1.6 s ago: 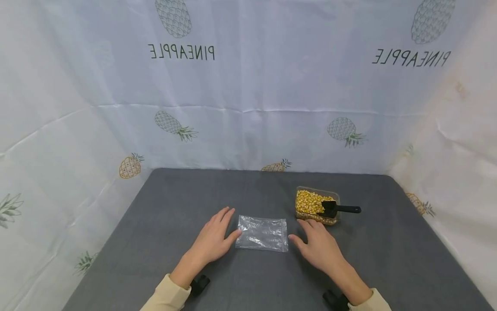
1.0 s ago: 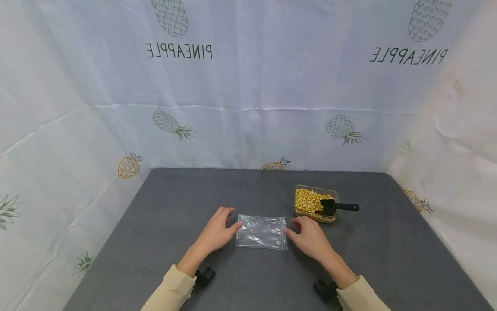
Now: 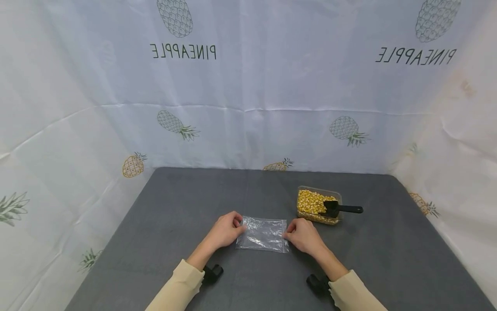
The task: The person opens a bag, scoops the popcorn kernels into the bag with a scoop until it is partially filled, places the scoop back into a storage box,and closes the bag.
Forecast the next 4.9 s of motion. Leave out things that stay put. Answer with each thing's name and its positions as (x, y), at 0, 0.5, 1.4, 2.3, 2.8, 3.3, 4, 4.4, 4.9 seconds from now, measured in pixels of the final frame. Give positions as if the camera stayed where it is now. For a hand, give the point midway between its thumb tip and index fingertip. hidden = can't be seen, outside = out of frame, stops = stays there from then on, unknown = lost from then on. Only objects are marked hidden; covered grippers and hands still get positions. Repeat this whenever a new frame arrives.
clear plastic zip bag: (263, 234) (263, 233) (264, 223) (263, 222) (268, 219) (270, 214) (276, 219) (274, 219) (269, 224)
left hand: (243, 227) (242, 224) (241, 216) (241, 214) (254, 215) (275, 225) (279, 227) (275, 224) (270, 228)
right hand: (286, 238) (286, 235) (289, 223) (285, 220) (284, 217) (282, 217) (276, 219) (275, 219) (272, 222)

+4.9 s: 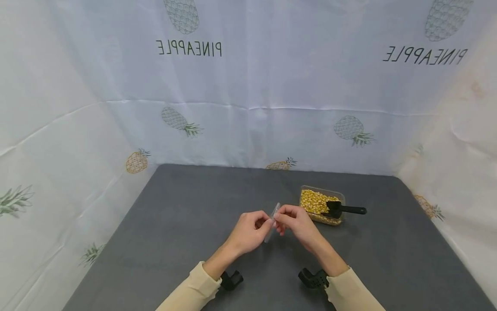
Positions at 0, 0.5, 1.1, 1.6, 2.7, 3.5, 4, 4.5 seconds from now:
left hand: (273, 227) (269, 231) (272, 228) (272, 226) (270, 225) (265, 221) (265, 222) (273, 220)
right hand: (274, 221) (275, 224) (279, 223) (280, 221) (282, 222) (290, 221) (295, 221) (294, 222)

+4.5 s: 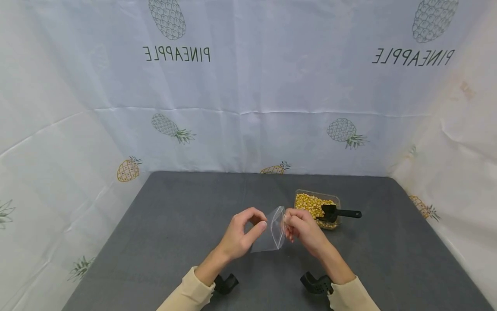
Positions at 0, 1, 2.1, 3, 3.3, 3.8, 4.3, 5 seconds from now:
clear plastic zip bag: (269, 232) (272, 228) (273, 222) stops
left hand: (267, 226) (286, 230) (283, 226) stops
right hand: (289, 228) (286, 229) (286, 229) (287, 229) (291, 227) (301, 223) (313, 219) (328, 212)

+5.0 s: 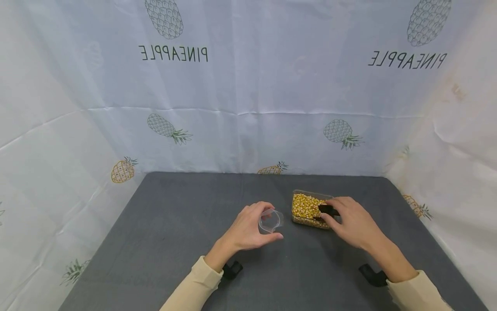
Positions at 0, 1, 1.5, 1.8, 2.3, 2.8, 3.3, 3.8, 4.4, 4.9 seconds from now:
black plastic scoop: (330, 210) (332, 213) (332, 214) (333, 214) (334, 212) (335, 211) (330, 209) (319, 209) (308, 209) (298, 211)
right hand: (326, 212) (336, 217) (336, 218) (337, 218) (342, 216) (344, 216) (340, 213) (329, 212) (318, 213) (308, 215)

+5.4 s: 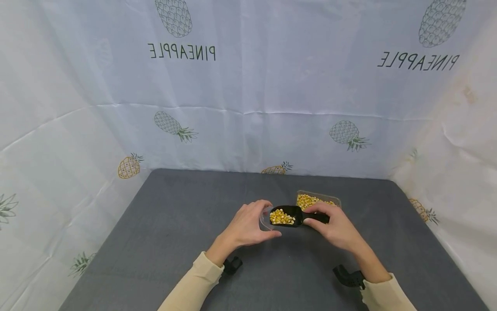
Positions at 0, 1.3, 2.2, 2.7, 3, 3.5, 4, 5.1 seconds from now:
black plastic scoop: (297, 216) (292, 219) (290, 218) (293, 216) (299, 215) (308, 213) (318, 212) (339, 212)
right hand: (304, 219) (299, 223) (296, 223) (300, 222) (305, 220) (315, 219) (327, 216) (348, 215)

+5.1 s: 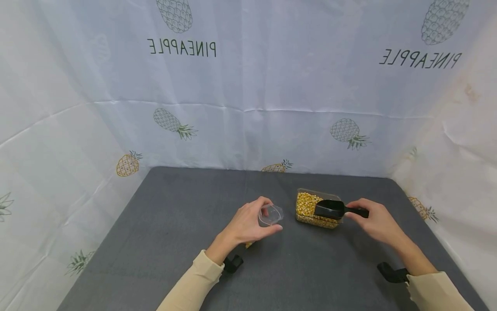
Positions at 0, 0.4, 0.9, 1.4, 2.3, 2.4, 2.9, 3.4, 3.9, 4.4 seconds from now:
black plastic scoop: (339, 210) (341, 210) (337, 212) (334, 211) (328, 210) (328, 210) (335, 210) (340, 212) stops
right hand: (349, 213) (350, 213) (345, 215) (340, 215) (332, 215) (333, 214) (340, 215) (347, 216) stops

